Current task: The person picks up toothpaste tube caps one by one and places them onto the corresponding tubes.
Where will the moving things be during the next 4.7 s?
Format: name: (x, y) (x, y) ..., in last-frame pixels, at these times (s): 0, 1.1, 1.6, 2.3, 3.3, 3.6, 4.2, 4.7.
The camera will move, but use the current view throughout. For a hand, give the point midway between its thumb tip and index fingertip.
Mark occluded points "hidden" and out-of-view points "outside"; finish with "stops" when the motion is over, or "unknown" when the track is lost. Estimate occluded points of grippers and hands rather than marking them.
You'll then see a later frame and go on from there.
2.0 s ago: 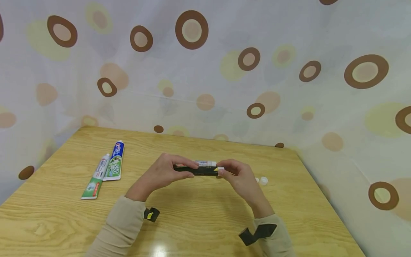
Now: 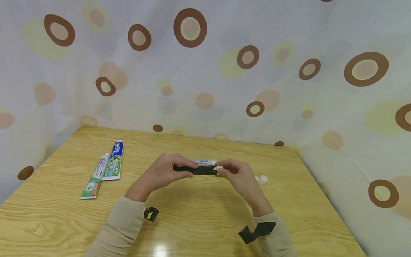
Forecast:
black toothpaste tube: (195, 170) (196, 172) (195, 172) (194, 171) (192, 171) (192, 172) (188, 176) (188, 179)
wide white toothpaste cap: (220, 170) (220, 173) (220, 173) (220, 171) (217, 174) (216, 174) (214, 177) (213, 179)
left hand: (201, 171) (201, 173) (199, 173) (197, 170) (195, 172) (195, 173) (194, 176) (192, 175)

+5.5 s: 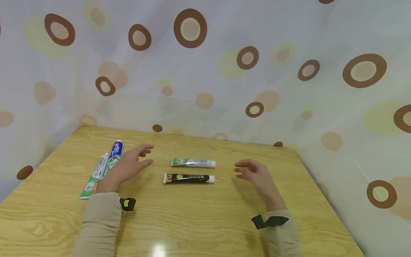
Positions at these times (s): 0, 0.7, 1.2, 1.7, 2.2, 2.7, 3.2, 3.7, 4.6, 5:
blue and green Crest toothpaste tube: (114, 158) (114, 158) (118, 157) (124, 157) (126, 158) (128, 159) (128, 159) (131, 158) (143, 150) (152, 151)
small white toothpaste cap: (255, 179) (255, 179) (255, 179) (255, 179) (256, 178) (255, 176) (253, 173) (252, 171) (250, 169) (249, 167)
left hand: (161, 152) (130, 148) (128, 157) (133, 158) (136, 158) (138, 158) (139, 156) (142, 153) (151, 148) (158, 150)
right hand: (241, 165) (261, 165) (264, 171) (261, 173) (257, 174) (256, 175) (256, 171) (254, 167) (252, 165) (251, 165)

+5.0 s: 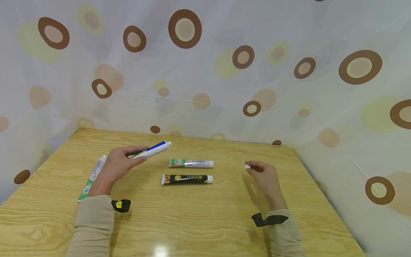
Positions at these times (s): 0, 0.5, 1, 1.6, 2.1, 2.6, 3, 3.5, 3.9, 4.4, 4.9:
blue and green Crest toothpaste tube: (148, 152) (157, 154) (166, 157) (183, 165) (185, 166) stops
small white toothpaste cap: (247, 166) (242, 165) (230, 165) (216, 165) stops
left hand: (156, 151) (163, 154) (171, 157) (187, 166) (190, 167) stops
right hand: (249, 164) (244, 162) (233, 161) (221, 162) stops

